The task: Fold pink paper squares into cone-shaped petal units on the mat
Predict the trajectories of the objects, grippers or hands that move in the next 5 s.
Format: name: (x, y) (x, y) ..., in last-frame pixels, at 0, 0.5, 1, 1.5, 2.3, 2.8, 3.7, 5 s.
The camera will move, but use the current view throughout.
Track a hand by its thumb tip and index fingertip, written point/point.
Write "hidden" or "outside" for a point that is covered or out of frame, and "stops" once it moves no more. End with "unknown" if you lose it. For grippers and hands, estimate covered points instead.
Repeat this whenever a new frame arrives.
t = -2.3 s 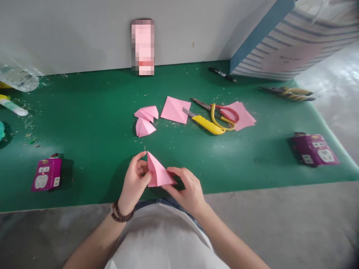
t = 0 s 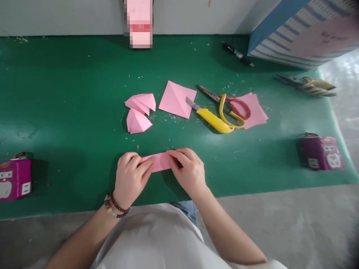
pink paper square: (156, 162) (157, 162) (156, 163) (157, 163) (159, 163) (159, 163) (159, 162) (169, 168)
left hand: (152, 164)/(156, 159) (151, 164)/(154, 160) (151, 164)/(154, 160) (151, 164)/(154, 159) (153, 166)/(153, 159) (152, 166)/(153, 160) (145, 164)/(155, 159) (159, 171)/(171, 164)
right hand: (172, 154)/(166, 153) (172, 155)/(166, 153) (172, 154)/(166, 153) (172, 154)/(166, 152) (161, 204)/(162, 198) (157, 205)/(160, 197) (170, 168)/(169, 171) (179, 180)/(177, 184)

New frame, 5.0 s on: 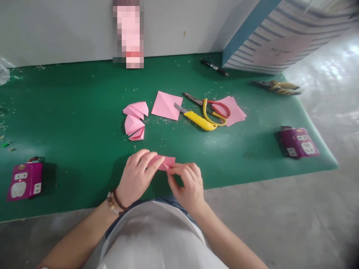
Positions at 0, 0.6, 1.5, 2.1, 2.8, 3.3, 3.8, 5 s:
pink paper square: (162, 162) (158, 170) (154, 158) stops
left hand: (154, 165)/(163, 158) (144, 174)/(153, 177) (143, 167)/(155, 160) (148, 169)/(156, 159) (152, 171)/(159, 158) (157, 176)/(161, 160) (157, 176)/(160, 161) (155, 171)/(158, 161)
right hand: (171, 173)/(169, 175) (173, 174)/(164, 174) (165, 156)/(161, 155) (165, 153)/(160, 152) (165, 153)/(160, 152) (165, 154)/(159, 151) (165, 154)/(159, 152) (165, 182)/(164, 183)

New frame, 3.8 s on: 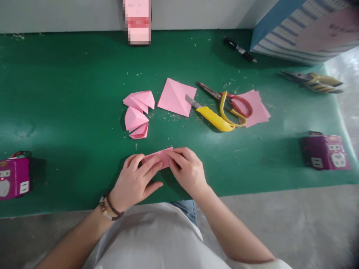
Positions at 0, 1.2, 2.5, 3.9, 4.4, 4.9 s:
pink paper square: (158, 159) (160, 160) (160, 159) (160, 161) (165, 164) (166, 156)
left hand: (160, 180)/(164, 163) (158, 174)/(162, 163) (149, 170)/(164, 165) (154, 170)/(171, 154) (159, 167)/(175, 153) (164, 167)/(172, 167)
right hand: (171, 156)/(164, 153) (170, 192)/(169, 195) (171, 164)/(170, 165) (175, 165)/(177, 161) (176, 166)/(176, 167) (175, 177)/(175, 168)

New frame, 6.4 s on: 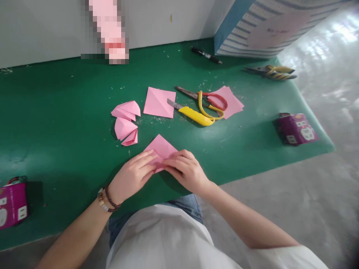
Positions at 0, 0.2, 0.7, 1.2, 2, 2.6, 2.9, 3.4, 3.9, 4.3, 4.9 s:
left hand: (154, 169)/(159, 168) (150, 166)/(157, 165) (155, 170)/(163, 161) (156, 172)/(165, 161) (154, 168)/(161, 162) (156, 166)/(161, 164) (156, 166)/(161, 162) (155, 164)/(160, 161) (156, 163)/(161, 160) (155, 163)/(161, 160) (145, 165)/(161, 161)
right hand: (166, 166)/(162, 164) (168, 163)/(164, 163) (168, 162)/(167, 160) (168, 159)/(165, 161) (168, 160)/(161, 159) (167, 160)/(161, 160) (167, 160)/(161, 159) (175, 174)/(169, 171) (168, 191)/(164, 184) (179, 185)/(178, 181) (169, 164)/(168, 168)

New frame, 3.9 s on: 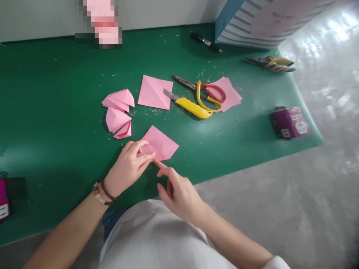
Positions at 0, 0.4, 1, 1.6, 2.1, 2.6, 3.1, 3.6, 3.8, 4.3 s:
left hand: (150, 157)/(155, 154) (150, 157)/(156, 153) (139, 158)/(156, 155) (140, 158)/(156, 155) (145, 162)/(154, 158) (144, 163)/(153, 163) (145, 168)/(155, 167) (144, 172)/(161, 164) (145, 171)/(158, 165) (145, 171)/(157, 166)
right hand: (162, 185)/(159, 178) (174, 178)/(173, 175) (164, 158)/(162, 161) (150, 159)/(151, 165) (182, 146)/(169, 146) (171, 162)/(165, 163) (163, 156)/(161, 157) (162, 157)/(158, 156) stops

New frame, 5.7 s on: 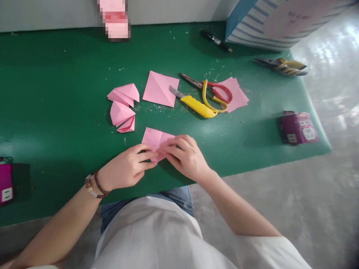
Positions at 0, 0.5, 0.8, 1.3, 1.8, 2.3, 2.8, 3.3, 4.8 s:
pink paper square: (156, 143) (159, 144) (159, 144) (159, 144) (159, 144) (160, 145) (163, 148) (163, 146) (162, 145)
left hand: (145, 166)/(158, 164) (145, 166)/(157, 165) (144, 166)/(157, 164) (143, 164)/(157, 165) (141, 166)/(159, 152) (141, 165)/(159, 157) (151, 167)/(156, 161) (152, 172)/(158, 163) (154, 174)/(165, 159)
right hand: (166, 153)/(160, 150) (162, 171)/(155, 161) (170, 168)/(161, 160) (183, 158)/(177, 151) (162, 156)/(165, 159) (183, 148)/(175, 141) (177, 155)/(170, 157) (169, 155)/(166, 152) (166, 148)/(166, 150)

